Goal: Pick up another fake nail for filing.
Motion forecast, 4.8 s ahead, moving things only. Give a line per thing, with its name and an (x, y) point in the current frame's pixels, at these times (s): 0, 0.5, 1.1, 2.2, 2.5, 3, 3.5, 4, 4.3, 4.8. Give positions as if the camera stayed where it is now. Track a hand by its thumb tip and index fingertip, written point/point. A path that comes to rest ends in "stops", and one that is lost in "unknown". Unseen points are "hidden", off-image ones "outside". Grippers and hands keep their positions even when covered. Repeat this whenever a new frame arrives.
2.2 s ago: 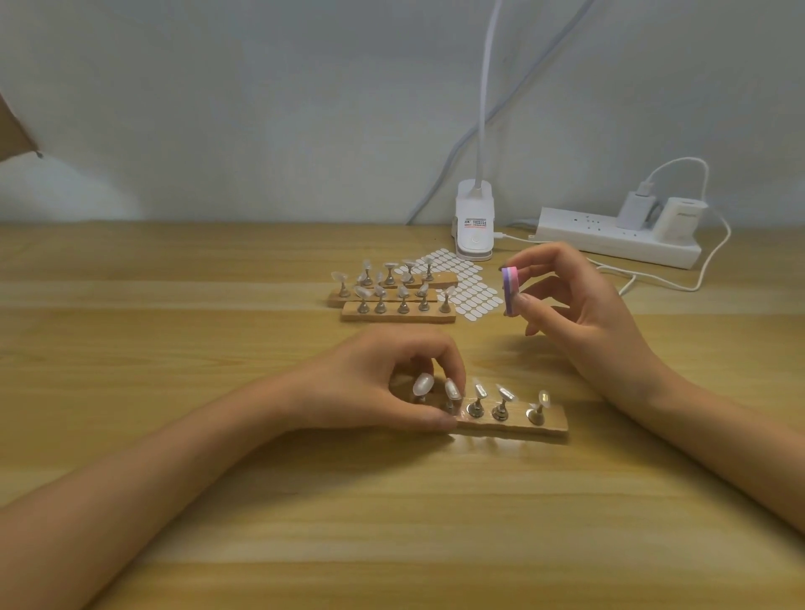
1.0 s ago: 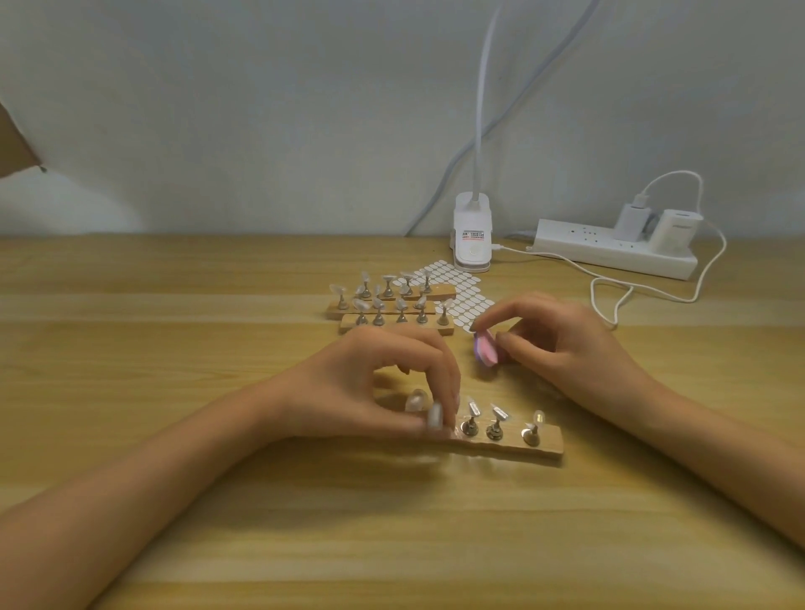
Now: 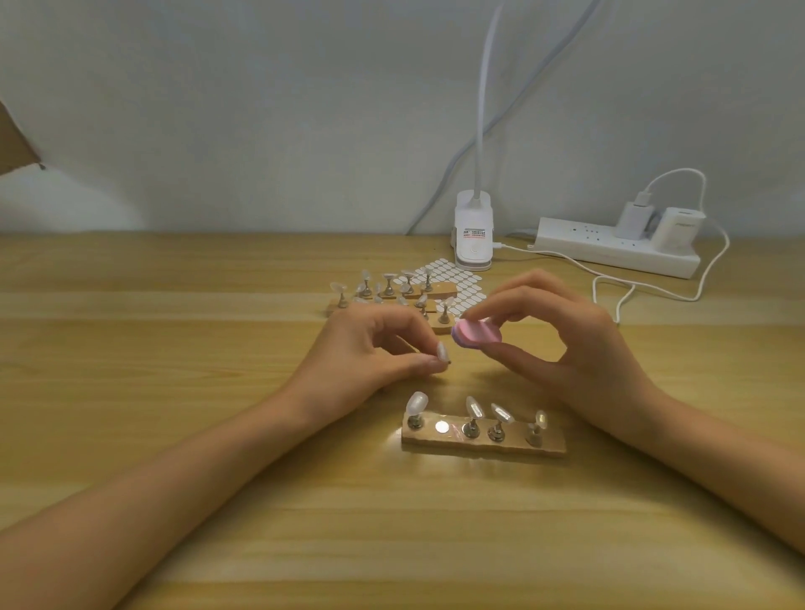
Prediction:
pink and purple nail buffer: (475, 333) (449, 355) (459, 351) (450, 362) (460, 352) (452, 373) (459, 362) (475, 342) (471, 337) (453, 359)
fake nail on metal stand: (441, 353) (446, 370) (444, 366) (440, 372) (446, 367) (437, 371) (443, 366) (440, 358) (434, 365) (439, 369)
right hand: (483, 340)/(470, 315) (453, 358)/(455, 344) (460, 359)/(462, 345) (456, 364)/(455, 352) (460, 361)/(458, 349) (460, 379)/(458, 364) (465, 370)/(465, 362) (476, 350)/(474, 340) (476, 347)/(467, 324) (458, 365)/(453, 352)

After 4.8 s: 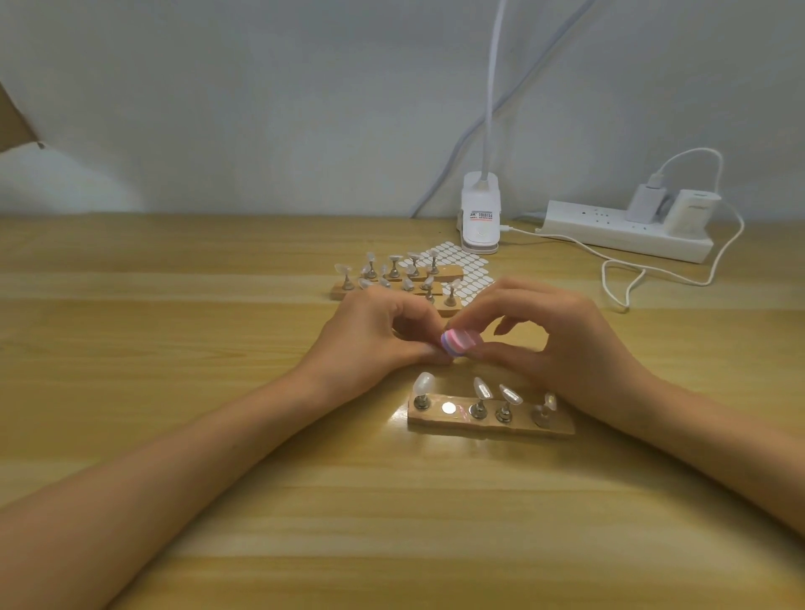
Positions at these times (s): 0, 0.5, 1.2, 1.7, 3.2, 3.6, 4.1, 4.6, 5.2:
left hand: (451, 359)/(452, 348) (453, 357)/(455, 346) (458, 358)/(457, 350) (454, 359)/(457, 352) (456, 359)/(454, 352) (459, 361)/(457, 351) (462, 362)/(455, 352) (469, 362)/(460, 349) (462, 358)/(456, 349)
right hand: (465, 346)/(460, 333) (470, 352)/(467, 336) (472, 350)/(474, 337) (469, 360)/(472, 346) (474, 349)/(477, 339) (474, 347)/(470, 336) (471, 352)/(462, 338) (472, 347)/(462, 333) (473, 346)/(456, 335)

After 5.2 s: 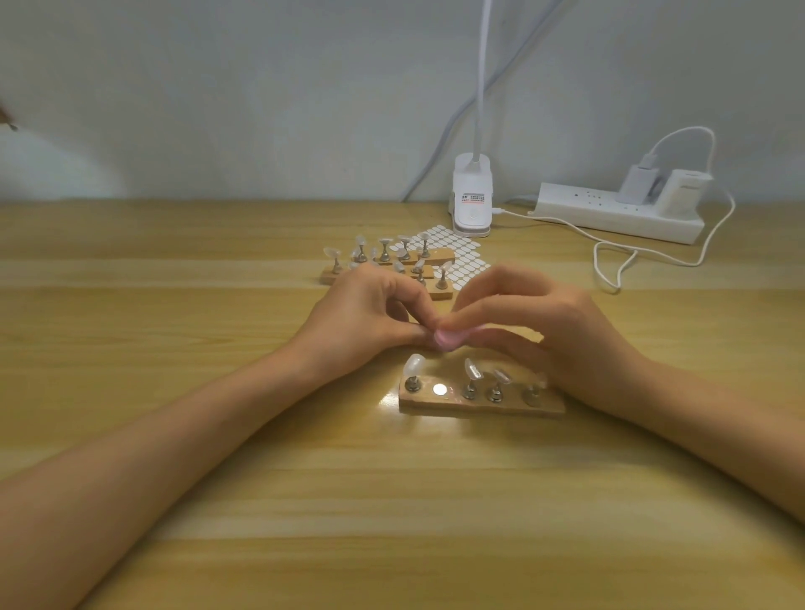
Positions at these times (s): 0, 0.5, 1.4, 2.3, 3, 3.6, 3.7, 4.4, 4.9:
pink and purple nail buffer: (454, 337) (463, 321) (466, 325) (473, 312) (451, 323) (458, 318) (460, 317) (460, 312) (454, 329)
right hand: (464, 327)/(447, 316) (466, 326)/(459, 316) (468, 335)/(465, 323) (470, 313)/(457, 297) (455, 334)/(449, 317) (459, 326)/(457, 314) (461, 323)/(454, 312) (456, 323)/(458, 310) (457, 334)/(457, 321)

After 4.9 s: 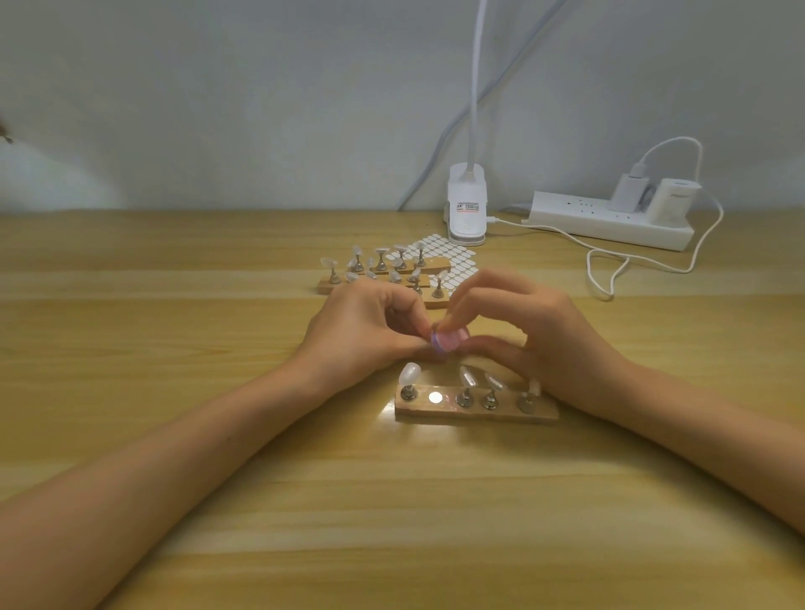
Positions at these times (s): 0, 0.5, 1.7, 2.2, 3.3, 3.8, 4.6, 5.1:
pink and purple nail buffer: (450, 338) (450, 335) (456, 320) (451, 324) (454, 339) (460, 334) (463, 313) (465, 311)
fake nail on metal stand: (435, 346) (434, 341) (438, 334) (438, 335) (440, 342) (443, 338) (444, 325) (443, 325)
left hand: (456, 354)/(437, 345) (457, 351)/(440, 345) (446, 348)/(441, 337) (451, 346)/(438, 338) (472, 348)/(441, 340) (451, 339)/(440, 334) stops
right hand: (453, 343)/(453, 330) (454, 344)/(454, 331) (454, 335)/(461, 308) (453, 335)/(456, 314) (453, 343)/(455, 332) (460, 343)/(466, 331) (462, 318)/(471, 306) (462, 317)/(469, 306)

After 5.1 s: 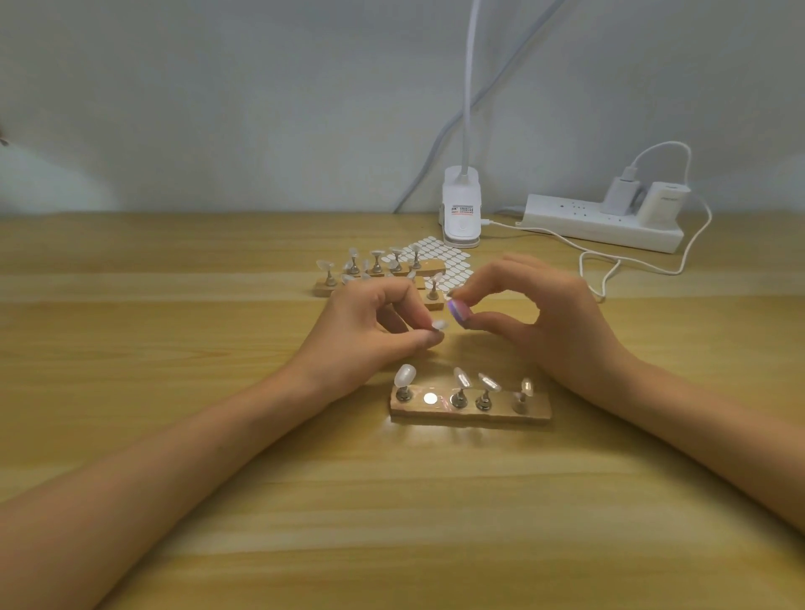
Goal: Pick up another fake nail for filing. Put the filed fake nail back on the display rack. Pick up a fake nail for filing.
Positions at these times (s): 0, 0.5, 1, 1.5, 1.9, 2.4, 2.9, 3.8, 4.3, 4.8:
pink and purple nail buffer: (459, 313) (466, 319) (463, 328) (465, 327) (469, 317) (471, 316) (471, 315) (475, 308) (465, 311) (452, 309)
wooden nail display rack: (470, 406) (470, 406) (470, 406) (470, 406) (467, 403) (461, 393) stops
fake nail on metal stand: (438, 327) (441, 303) (446, 416) (434, 385) (429, 380) (425, 377) stops
fake nail on metal stand: (460, 387) (460, 387) (460, 387) (460, 387) (460, 387) (460, 387) (449, 371) (445, 387) (413, 291) (441, 320)
left hand: (441, 338)/(425, 334) (450, 319)/(445, 305) (465, 428)/(466, 406) (446, 400)/(438, 385) (451, 409)/(444, 373) (453, 403)/(447, 377) (459, 388)/(456, 382) (456, 396)/(449, 387) (429, 312)/(424, 308) (445, 337)/(436, 327)
right hand: (456, 318)/(463, 307) (466, 321)/(468, 308) (466, 330)/(464, 319) (466, 326)/(466, 315) (473, 318)/(471, 307) (474, 315)/(472, 304) (474, 313)/(471, 304) (477, 307)/(472, 295) (472, 311)/(459, 296) (456, 307)/(453, 287)

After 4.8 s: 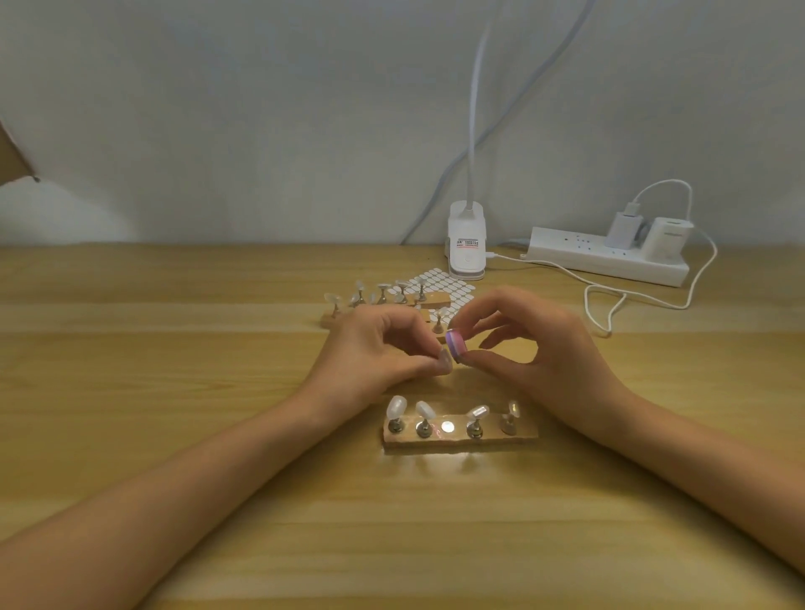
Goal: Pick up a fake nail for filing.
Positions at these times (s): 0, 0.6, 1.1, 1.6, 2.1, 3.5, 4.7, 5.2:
pink and purple nail buffer: (455, 346) (453, 357) (452, 358) (453, 356) (456, 353) (454, 355) (451, 361) (452, 362)
right hand: (459, 344)/(456, 324) (456, 361)/(455, 349) (457, 361)/(456, 349) (455, 362)/(459, 346) (461, 360)/(465, 342) (458, 361)/(466, 345) (454, 364)/(460, 350) (455, 368)/(461, 351)

